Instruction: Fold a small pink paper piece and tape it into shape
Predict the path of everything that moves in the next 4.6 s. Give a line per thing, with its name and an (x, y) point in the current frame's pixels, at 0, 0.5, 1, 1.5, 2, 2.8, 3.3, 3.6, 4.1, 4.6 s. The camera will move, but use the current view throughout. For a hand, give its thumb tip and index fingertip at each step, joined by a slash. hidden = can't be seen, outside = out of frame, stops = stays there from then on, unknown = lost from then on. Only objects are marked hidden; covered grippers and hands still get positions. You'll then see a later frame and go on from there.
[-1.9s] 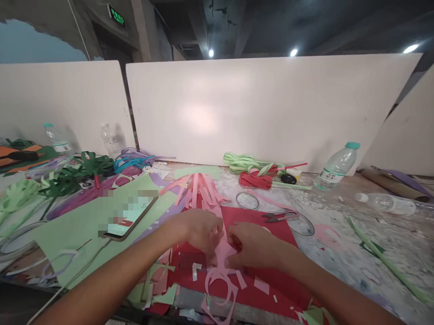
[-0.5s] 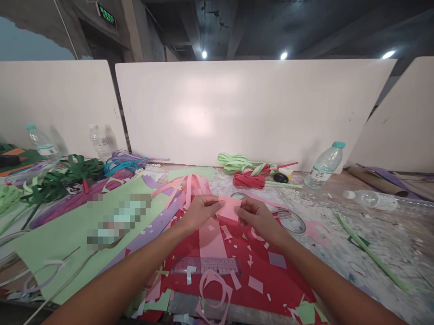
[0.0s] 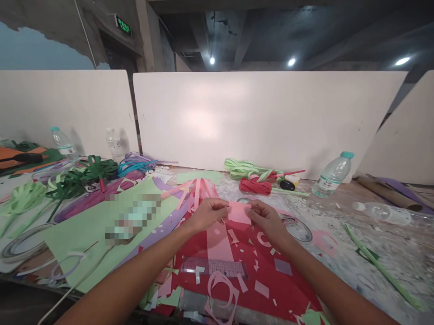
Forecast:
small pink paper piece: (239, 213) (236, 222) (234, 218) (239, 220) (237, 226) (238, 221) stops
left hand: (234, 210)/(224, 219) (236, 215)/(238, 223) (235, 211)/(234, 217) (239, 215)/(238, 223) (237, 214)/(243, 215) (239, 221)/(240, 218) (240, 218)/(243, 215) (238, 219)/(243, 216) (237, 220)/(242, 219) (239, 224)/(242, 217)
right hand: (244, 208)/(248, 213) (240, 216)/(239, 221) (237, 218)/(244, 228) (241, 216)/(247, 222) (242, 216)/(242, 222) (242, 217)/(240, 218) stops

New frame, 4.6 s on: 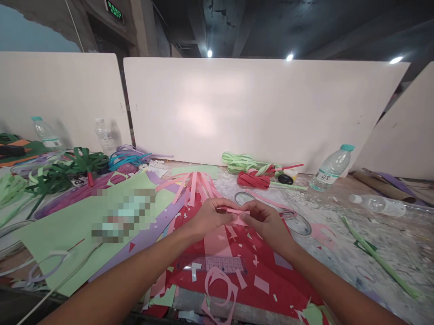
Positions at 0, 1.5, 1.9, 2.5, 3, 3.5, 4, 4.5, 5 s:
small pink paper piece: (237, 216) (238, 213) (237, 213) (233, 224) hidden hidden hidden hidden hidden
thin white tape roll: (245, 200) (245, 200) (245, 200) (245, 200) (245, 200) (242, 198) (236, 186) (231, 202) (232, 208)
left hand: (238, 217)/(241, 210) (241, 213)/(242, 210) (240, 215)/(241, 210) (246, 240)/(255, 238) (247, 249)/(265, 254) (229, 216)/(230, 230) (231, 198)/(235, 175) (241, 218)/(236, 184) (232, 195)/(232, 192)
right hand: (240, 213)/(241, 213) (239, 212)/(240, 212) (241, 211)/(240, 210) (240, 220)/(239, 219) (237, 228)/(237, 232) (244, 205)/(243, 204) (243, 181)/(244, 194) (241, 200)/(237, 202) (232, 223)/(241, 231)

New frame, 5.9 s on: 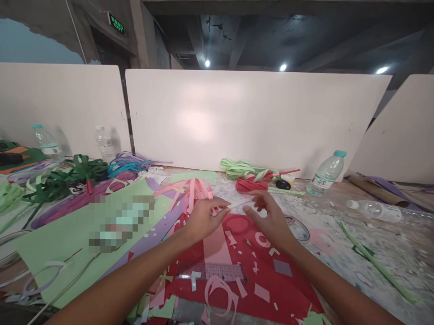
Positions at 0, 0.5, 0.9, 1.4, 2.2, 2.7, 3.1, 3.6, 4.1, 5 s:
thin white tape roll: (241, 203) (243, 218) (240, 219) (228, 224) (226, 226) (228, 228) (229, 230) stops
small scissors with red handles: (288, 220) (288, 220) (288, 220) (276, 211) (261, 200) (240, 211) (241, 214) (240, 214) (240, 214) (241, 219)
right hand: (245, 205)/(248, 199) (238, 218)/(235, 222) (236, 218)/(238, 228) (253, 208)/(251, 212) (262, 207)/(264, 205) (243, 214)/(236, 214) (243, 215)/(236, 214) (242, 216)/(236, 214) (242, 215)/(238, 218) (241, 210)/(242, 223)

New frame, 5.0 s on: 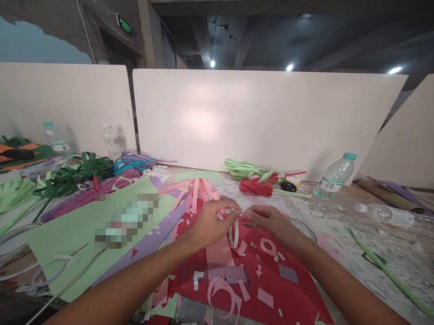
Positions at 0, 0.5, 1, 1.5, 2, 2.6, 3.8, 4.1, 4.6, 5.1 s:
small pink paper piece: hidden hidden hidden (243, 216) (241, 212) (241, 205) (239, 209) (239, 208) (239, 205) (241, 210)
thin white tape roll: (234, 232) (234, 229) (241, 238) (248, 246) stops
short piece of white tape: hidden (242, 212) (243, 198) (248, 197) (248, 196) hidden hidden hidden hidden hidden
left hand: (239, 212)/(243, 214) (243, 218)/(247, 212) (237, 245)/(266, 255) (243, 220)/(252, 211) (240, 214)/(244, 208) (238, 208)/(243, 205) (239, 211)/(245, 207) (237, 211)/(241, 206) (238, 210)/(238, 200) (238, 216)/(239, 202)
right hand: (246, 211)/(247, 224) (253, 211)/(261, 220) (246, 217)/(245, 202) (252, 206)/(251, 199) (249, 208)/(250, 200) (248, 211)/(247, 216) (244, 213)/(244, 219) (245, 212)/(243, 218) (249, 206)/(248, 212) (242, 216)/(241, 219)

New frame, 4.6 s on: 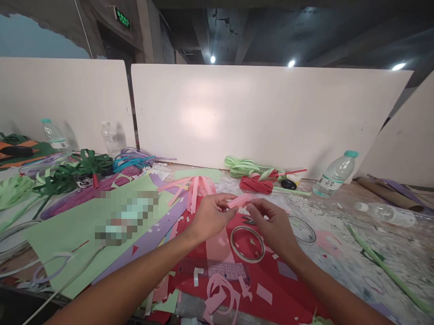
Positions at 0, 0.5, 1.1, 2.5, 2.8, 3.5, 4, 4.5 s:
small pink paper piece: (239, 202) (241, 207) (242, 213) (242, 210) stops
left hand: (238, 208)/(238, 198) (238, 213)/(239, 200) (234, 220)/(241, 204) (238, 215)/(238, 201) (237, 212)/(238, 197) (238, 213)/(241, 212) (235, 211)/(242, 215) (232, 210)/(238, 214)
right hand: (249, 204)/(248, 209) (242, 213)/(240, 217) (244, 220)/(240, 222) (248, 203)/(250, 217) (241, 213)/(246, 226) (240, 216)/(241, 224) (243, 218)/(240, 223) (241, 215)/(244, 225)

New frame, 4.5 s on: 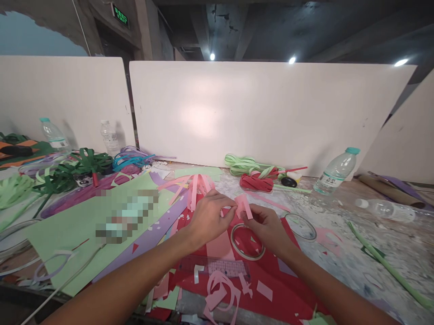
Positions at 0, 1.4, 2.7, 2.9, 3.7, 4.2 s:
right hand: (241, 213)/(244, 223) (242, 210)/(240, 207) (242, 210)/(239, 209) stops

